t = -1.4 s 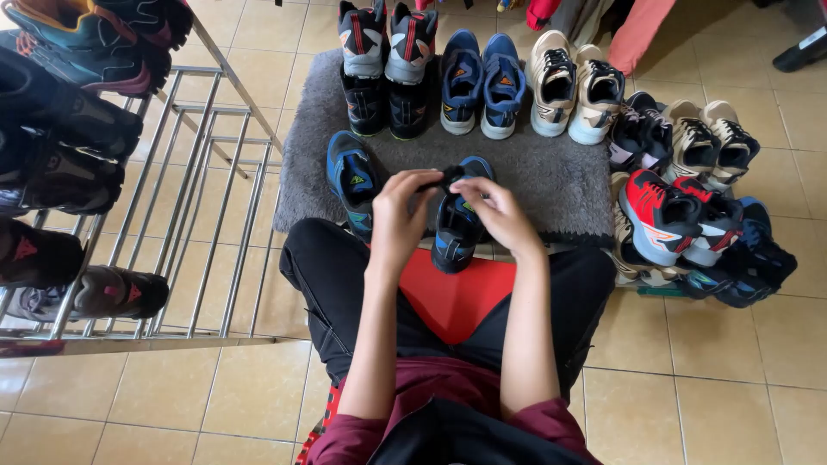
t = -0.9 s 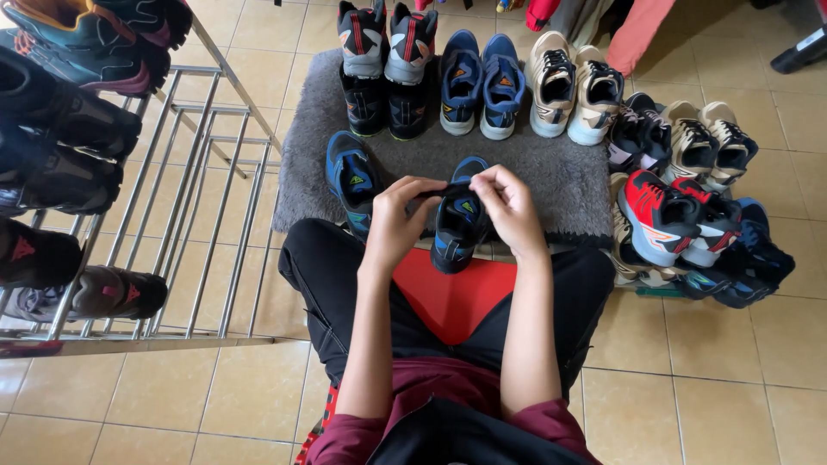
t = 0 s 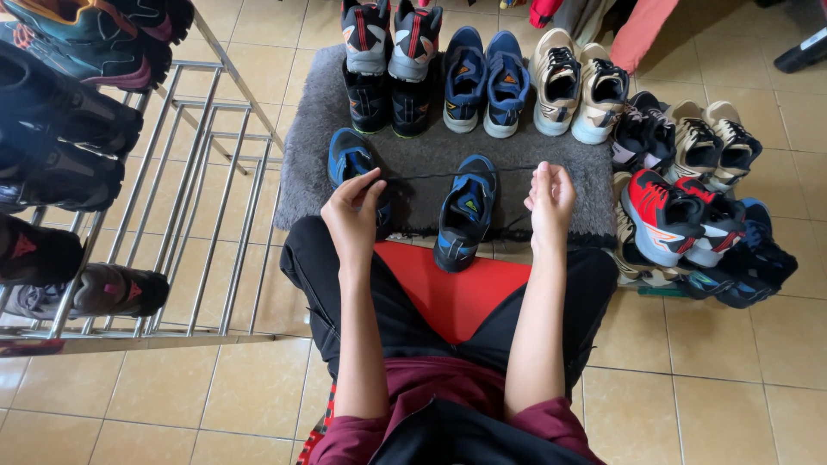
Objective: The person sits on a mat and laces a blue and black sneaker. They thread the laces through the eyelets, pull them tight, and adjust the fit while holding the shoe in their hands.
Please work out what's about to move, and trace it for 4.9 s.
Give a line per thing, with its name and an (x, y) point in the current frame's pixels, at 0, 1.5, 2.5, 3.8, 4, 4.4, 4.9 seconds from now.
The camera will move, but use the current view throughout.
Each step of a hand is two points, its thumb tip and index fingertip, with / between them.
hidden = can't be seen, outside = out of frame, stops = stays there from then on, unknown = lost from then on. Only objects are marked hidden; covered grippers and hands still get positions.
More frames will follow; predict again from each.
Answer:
black shoelace: (459, 174) (495, 135) (511, 113) (522, 121) (506, 130) (497, 118) (462, 122)
left hand: (382, 181)/(378, 168) (378, 134)/(386, 140) (459, 119)/(460, 123) (340, 83)/(341, 75) (444, 104)/(445, 73) (454, 115)/(452, 116) (320, 101)/(323, 110)
right hand: (545, 163)/(536, 175) (613, 137)/(604, 144) (554, 111)/(540, 121) (579, 122)/(580, 134) (532, 123)/(535, 139) (535, 127)/(534, 141) (611, 146)/(608, 157)

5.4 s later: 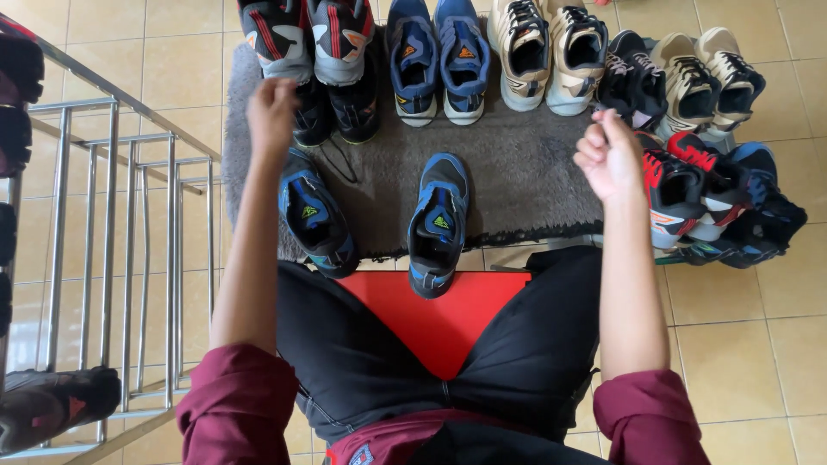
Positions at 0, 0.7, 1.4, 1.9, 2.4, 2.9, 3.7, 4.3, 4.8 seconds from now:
black shoelace: (342, 152) (417, 128) (414, 124) (416, 124) (416, 126) (416, 130) stops
left hand: (286, 83)/(295, 83) (396, 165)/(407, 181) (422, 172)/(421, 167) (425, 173)/(421, 165) (431, 178)/(430, 163) (433, 182)/(435, 169) (424, 199)/(437, 186) (434, 186)/(438, 186) (439, 183)/(437, 187)
right hand: (607, 109)/(596, 117) (488, 170)/(481, 190) (462, 178)/(461, 171) (455, 182)/(457, 173) (451, 188)/(452, 177) (447, 205)/(464, 183) (460, 212)/(458, 187) (458, 195)/(462, 183) (450, 192)/(453, 186)

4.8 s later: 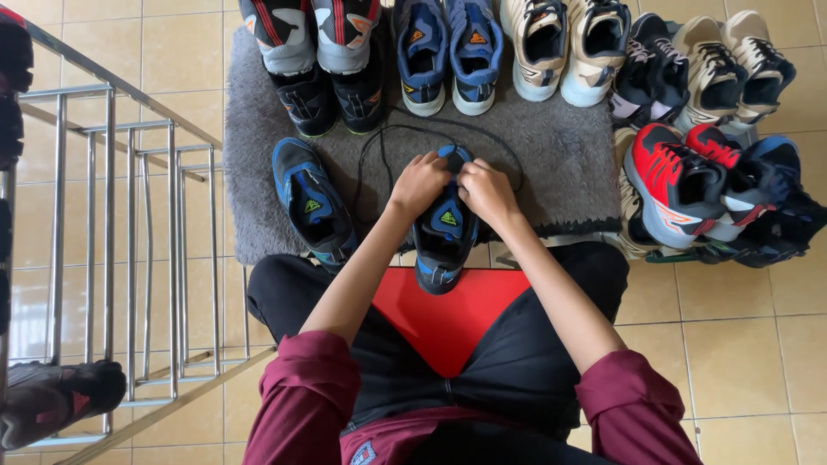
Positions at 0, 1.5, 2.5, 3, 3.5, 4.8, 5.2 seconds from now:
blue and black sneaker: (446, 220) (443, 227) (449, 226) (448, 260) (419, 253) (356, 210) (394, 240)
black shoelace: (420, 127) (411, 126) (407, 133) (419, 133) (426, 165) (475, 212) (478, 268)
left hand: (447, 180)/(444, 184) (442, 186)/(441, 176) (427, 199)/(422, 214) (430, 211)/(457, 235) (396, 214)/(394, 235) (326, 188)/(313, 196) (391, 238)/(364, 220)
right hand: (458, 190)/(461, 184) (452, 184)/(455, 178) (483, 181)/(483, 180) (489, 199)/(486, 198) (528, 194)/(531, 190) (635, 219)/(618, 238) (538, 229)/(542, 243)

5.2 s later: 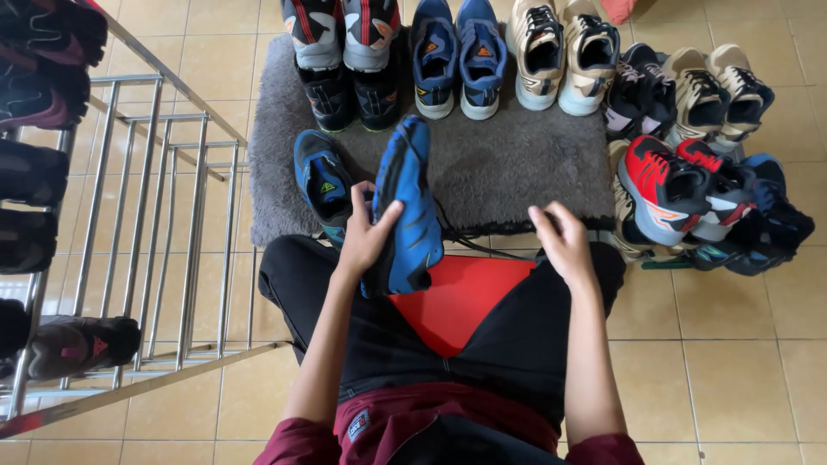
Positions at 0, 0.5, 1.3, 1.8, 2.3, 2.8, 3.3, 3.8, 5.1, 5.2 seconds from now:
blue and black sneaker: (403, 209) (427, 226) (423, 231) (340, 191) (344, 200) (337, 205) (396, 211) (419, 237) (416, 246) (416, 247)
black shoelace: (478, 247) (474, 241) (496, 233) (462, 224) (485, 231) (477, 267) (419, 346) (434, 297) (412, 304) (413, 303)
left hand: (401, 203)/(377, 190) (444, 247)/(402, 205) (425, 255)/(395, 201) (284, 188)/(342, 172) (307, 212)/(333, 184) (299, 224)/(325, 191) (357, 203)/(384, 199) (393, 187)/(408, 224) (393, 207)/(420, 215) (390, 210)/(419, 216)
right hand: (535, 210)/(538, 224) (482, 202)/(492, 212) (517, 203)/(507, 214) (533, 224)/(535, 250) (654, 242)/(651, 273) (560, 285)/(579, 307) (437, 226)/(431, 227) (430, 212)/(427, 214) (441, 224)/(432, 213) (440, 221)/(433, 204)

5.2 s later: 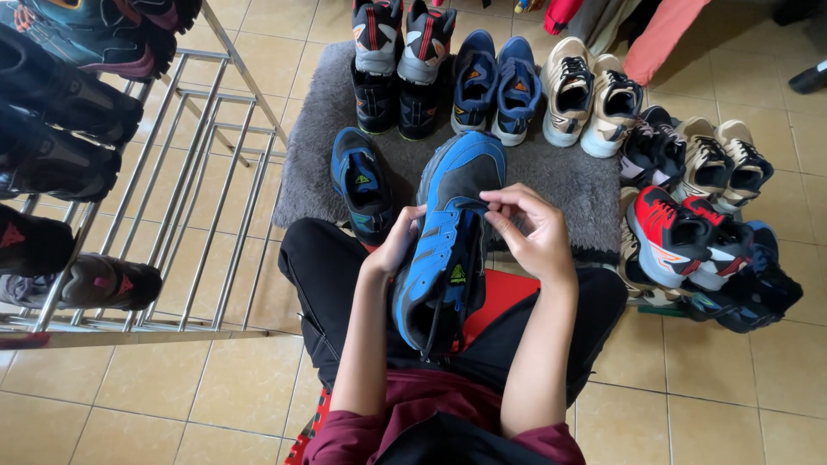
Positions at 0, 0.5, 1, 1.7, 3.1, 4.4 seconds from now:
blue and black sneaker: (447, 239) (445, 198) (427, 194) (423, 195) (408, 197) (354, 195)
black shoelace: (446, 282) (456, 326) (461, 321) (457, 316) (456, 306) (495, 211)
left hand: (432, 199)/(451, 213) (417, 194)/(408, 169) (394, 203)/(401, 177) (398, 207)/(405, 183) (375, 206)/(393, 185) (308, 174)/(324, 170)
right hand: (482, 211)/(480, 193) (488, 182)/(498, 175) (461, 192)/(465, 191) (470, 198)/(457, 202) (479, 194)/(474, 206) (656, 193)/(654, 182)

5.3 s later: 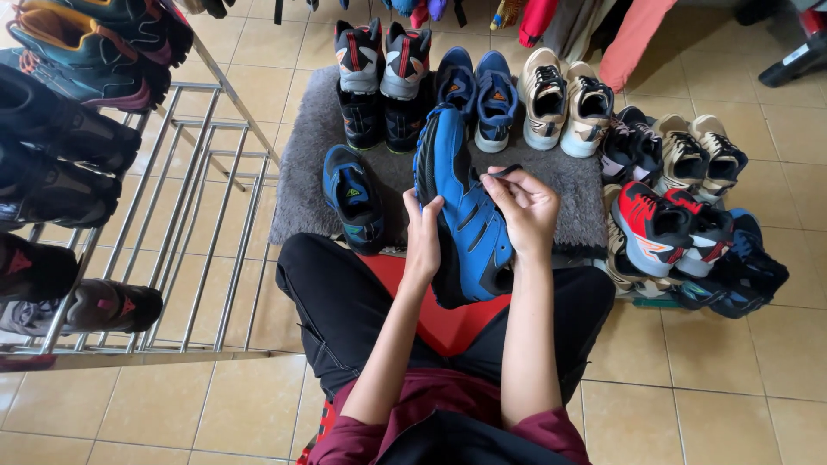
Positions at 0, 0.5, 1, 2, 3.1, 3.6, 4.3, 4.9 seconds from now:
blue and black sneaker: (461, 209) (452, 209) (428, 205) (411, 202) (375, 204) (413, 208) (406, 204) (402, 204)
black shoelace: (504, 173) (485, 183) (451, 185) (442, 190) (456, 210) (449, 207) (437, 199) (430, 196)
left hand: (439, 192)/(429, 188) (442, 192)/(419, 184) (409, 186)/(394, 177) (389, 181)/(398, 175) (327, 201)/(359, 180) (368, 201)/(397, 194) (376, 213)/(385, 194) (380, 220)/(385, 197)
right hand: (486, 180)/(492, 173) (461, 196)/(469, 194) (455, 203)/(449, 187) (444, 201)/(444, 203) (551, 184)/(555, 201) (473, 210)/(470, 191) (434, 207)/(425, 204) (427, 199)/(418, 193)

